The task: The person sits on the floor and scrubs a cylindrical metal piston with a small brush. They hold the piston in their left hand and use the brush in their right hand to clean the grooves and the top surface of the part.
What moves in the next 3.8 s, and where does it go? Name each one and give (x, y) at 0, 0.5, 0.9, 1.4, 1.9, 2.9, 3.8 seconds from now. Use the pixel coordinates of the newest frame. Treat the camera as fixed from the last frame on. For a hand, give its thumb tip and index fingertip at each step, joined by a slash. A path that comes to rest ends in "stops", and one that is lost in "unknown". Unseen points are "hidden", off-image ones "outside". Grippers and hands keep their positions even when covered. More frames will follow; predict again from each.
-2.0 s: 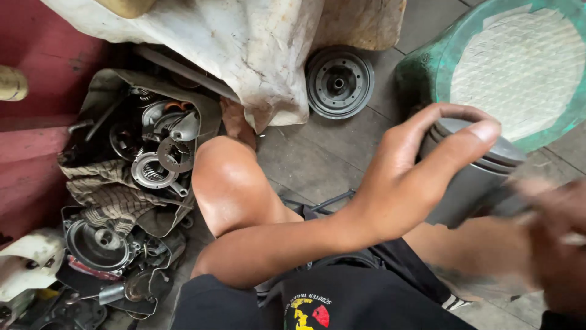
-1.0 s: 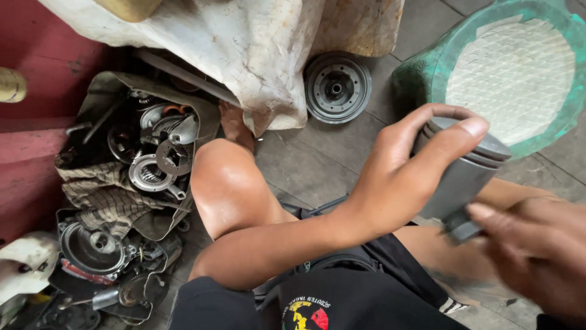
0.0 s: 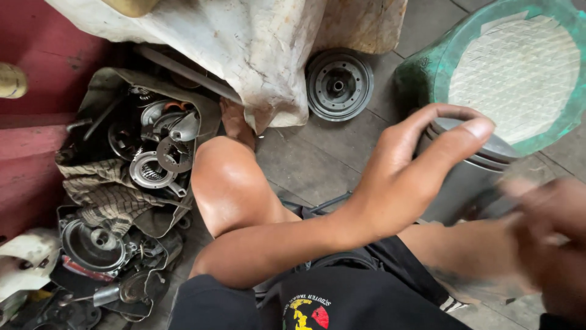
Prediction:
grey metal piston: (462, 171) (464, 175) (459, 177) (481, 183) (487, 189) (481, 183) (480, 182)
small black brush: (499, 204) (524, 190) (463, 219) (470, 209) (513, 189) (510, 198) (544, 175)
left hand: (479, 127)/(485, 131) (479, 133)/(486, 135) (476, 131)/(489, 133) (493, 142)/(513, 129) (524, 163)/(507, 139) (521, 161)/(513, 140) (516, 150)/(509, 132)
right hand: (513, 187)/(513, 225) (520, 214)/(510, 195) (486, 213)/(483, 208) (492, 200)/(498, 197) (518, 208)/(513, 185) (516, 201)/(487, 194) (528, 183)/(530, 205)

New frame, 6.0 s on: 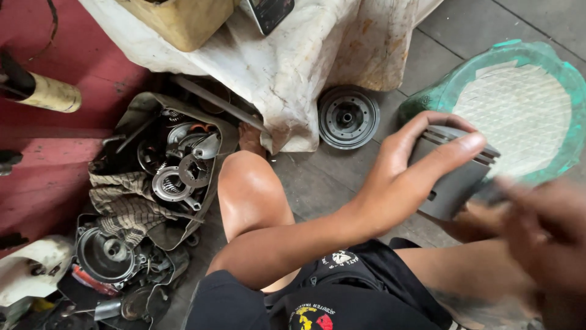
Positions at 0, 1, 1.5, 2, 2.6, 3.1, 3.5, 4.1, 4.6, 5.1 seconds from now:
small black brush: (492, 194) (468, 207) (472, 200) (463, 217) (464, 221) (480, 211) (508, 203) (506, 203) (469, 225) (470, 227)
right hand: (507, 218)/(486, 183) (487, 220)/(465, 220) (492, 219)/(481, 191) (477, 225)/(474, 201) (475, 232)/(472, 204) (495, 222)/(489, 206) (510, 199)/(503, 222) (505, 200)/(495, 225) (491, 221)/(490, 203) (494, 213)/(477, 222)

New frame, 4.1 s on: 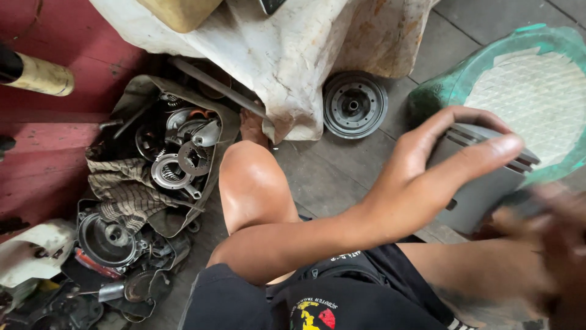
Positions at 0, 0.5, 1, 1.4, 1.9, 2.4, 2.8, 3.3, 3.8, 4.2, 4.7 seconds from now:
small black brush: (524, 203) (486, 228) (483, 227) (511, 218) (474, 238) (522, 206) (506, 221) (486, 243) (488, 236) (521, 212) (500, 226)
right hand: (523, 200)/(510, 225) (510, 224)/(511, 206) (510, 213)/(491, 222) (525, 226)/(499, 196) (503, 242)/(489, 228) (526, 226)/(519, 190) (504, 236)/(504, 203) (522, 245)/(477, 208) (500, 249)/(490, 207) (523, 216)/(514, 211) (502, 247)/(489, 207)

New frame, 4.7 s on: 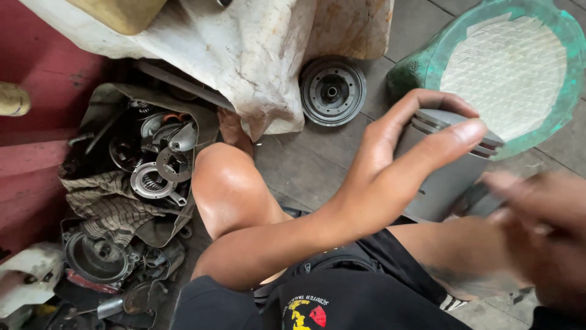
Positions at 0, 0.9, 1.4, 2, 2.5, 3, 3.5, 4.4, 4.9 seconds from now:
grey metal piston: (444, 165) (449, 164) (450, 165) (450, 165) (444, 161) (441, 159) (446, 156) (430, 127) (418, 133)
small black brush: (483, 202) (524, 168) (509, 179) (525, 169) (503, 174) (471, 199) (463, 205) (537, 157) (463, 198)
left hand: (468, 130)/(473, 123) (471, 125)/(474, 119) (473, 128)/(476, 122) (471, 128)/(475, 121) (466, 123)/(470, 114) (473, 134)/(466, 112) (460, 119)/(466, 106) (469, 113)/(436, 74) (471, 127)/(430, 83)
right hand: (486, 223)/(471, 184) (523, 196)/(508, 154) (505, 207)/(485, 180) (485, 220)/(475, 181) (504, 190)/(479, 182) (486, 215)/(471, 188) (483, 204)/(478, 177) (537, 166)/(551, 130) (475, 198)/(476, 169)

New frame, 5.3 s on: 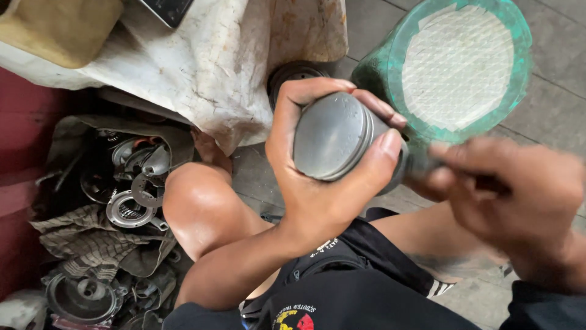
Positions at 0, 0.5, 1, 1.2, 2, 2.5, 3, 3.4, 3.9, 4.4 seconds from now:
grey metal piston: (350, 142) (347, 143) (383, 156) (398, 166) (387, 164) (381, 161) stops
small black brush: (430, 163) (417, 186) (485, 140) (497, 154) (479, 151) (430, 191) (409, 205) (448, 170) (455, 164) (458, 160)
left hand: (394, 136)/(351, 99) (392, 134)/(349, 97) (420, 142)/(389, 103) (379, 130)/(395, 110) (389, 120)/(400, 122) (393, 128)/(399, 125) stops
right hand: (431, 177)/(428, 156) (422, 189)/(424, 169) (477, 142)/(484, 122) (500, 163)/(498, 132) (470, 165)/(464, 198) (449, 211)/(457, 212) (434, 207)/(429, 183) (455, 187)/(451, 163) (462, 194)/(464, 181) (457, 175)/(456, 196)

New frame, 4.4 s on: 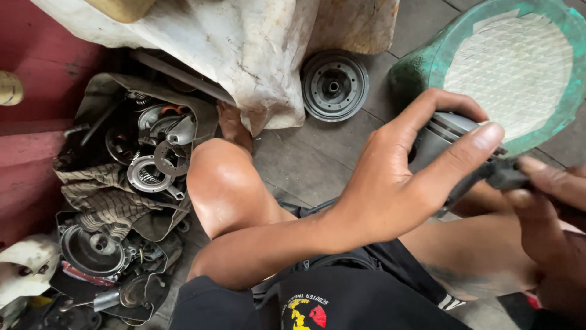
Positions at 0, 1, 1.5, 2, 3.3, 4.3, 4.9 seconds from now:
small black brush: (511, 176) (510, 180) (507, 180) (501, 181) (496, 182) (510, 177) (494, 188)
right hand: (507, 191)/(501, 213) (508, 195)/(489, 220) (505, 196)/(504, 196) (501, 196)/(497, 212) (504, 197)/(505, 171) (515, 201)/(499, 175) (506, 191)/(465, 204)

